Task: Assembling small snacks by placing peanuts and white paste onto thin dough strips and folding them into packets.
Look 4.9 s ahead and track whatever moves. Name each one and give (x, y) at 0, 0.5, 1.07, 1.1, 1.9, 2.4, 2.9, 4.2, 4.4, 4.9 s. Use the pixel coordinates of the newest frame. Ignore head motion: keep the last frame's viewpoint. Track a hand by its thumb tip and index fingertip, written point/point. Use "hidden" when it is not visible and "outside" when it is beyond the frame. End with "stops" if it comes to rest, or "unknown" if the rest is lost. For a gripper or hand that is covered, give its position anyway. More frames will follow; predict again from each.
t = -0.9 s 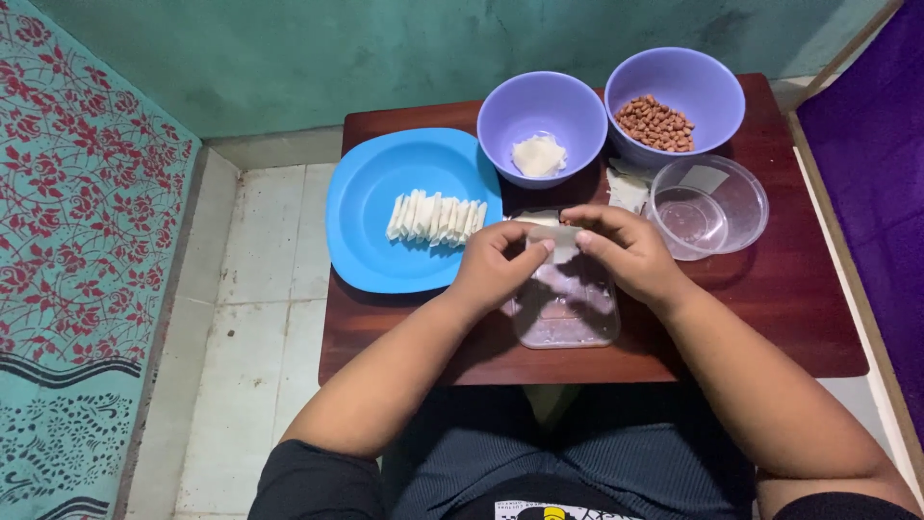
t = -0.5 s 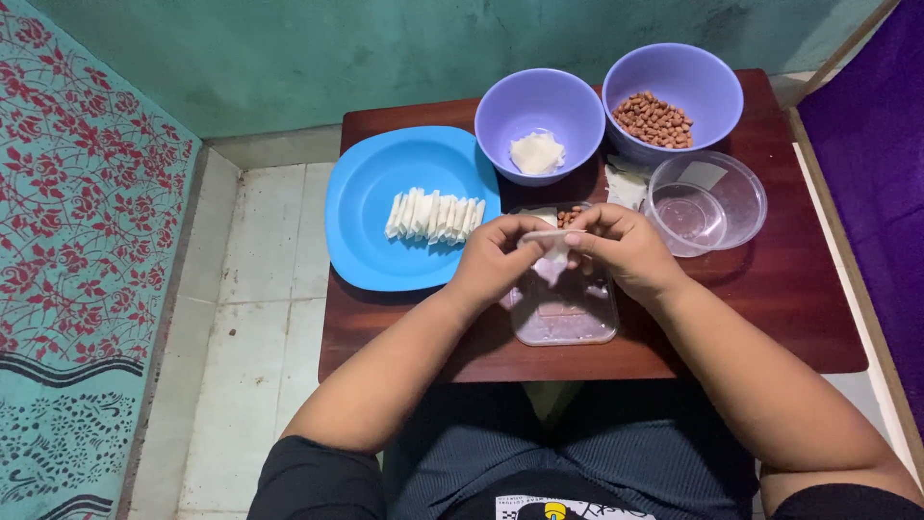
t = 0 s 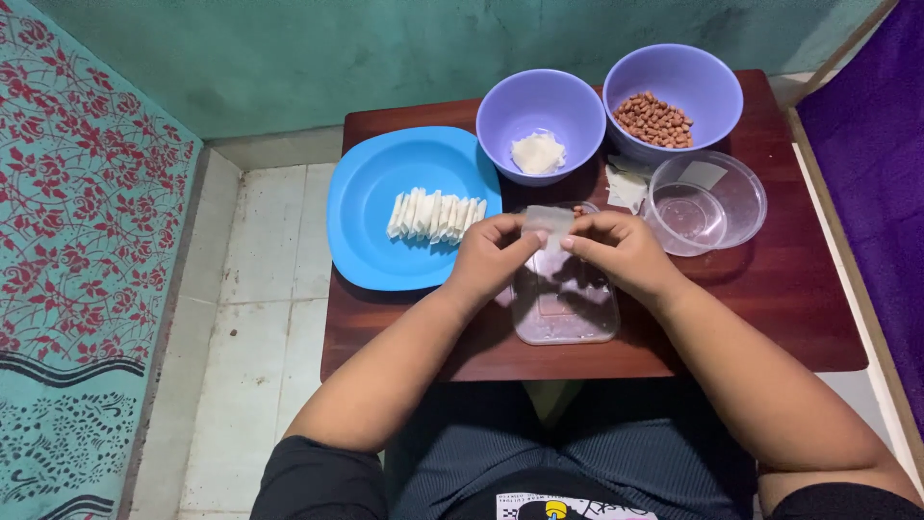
thin white dough square: (547, 228) (533, 204) (541, 206) (542, 208) (553, 217) (552, 217) (550, 218) (546, 215) (552, 219) (551, 222)
right hand: (566, 247)/(564, 236) (578, 227)/(572, 215) (572, 243)/(571, 236) (571, 240)/(571, 232) (563, 238)/(561, 233) (564, 238)/(556, 235) (564, 238)/(560, 236) (566, 237)/(566, 229) (560, 234)/(557, 235) (561, 238)/(556, 234)

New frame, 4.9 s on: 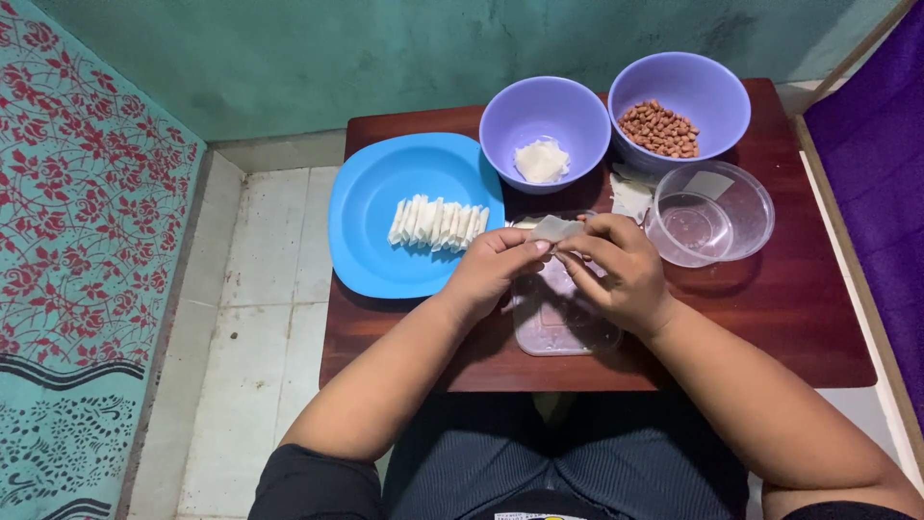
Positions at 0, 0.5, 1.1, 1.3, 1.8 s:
left hand: (544, 247)/(549, 239) (550, 254)/(550, 237) (545, 255)/(549, 240) (548, 267)/(551, 239) (551, 263)/(551, 244)

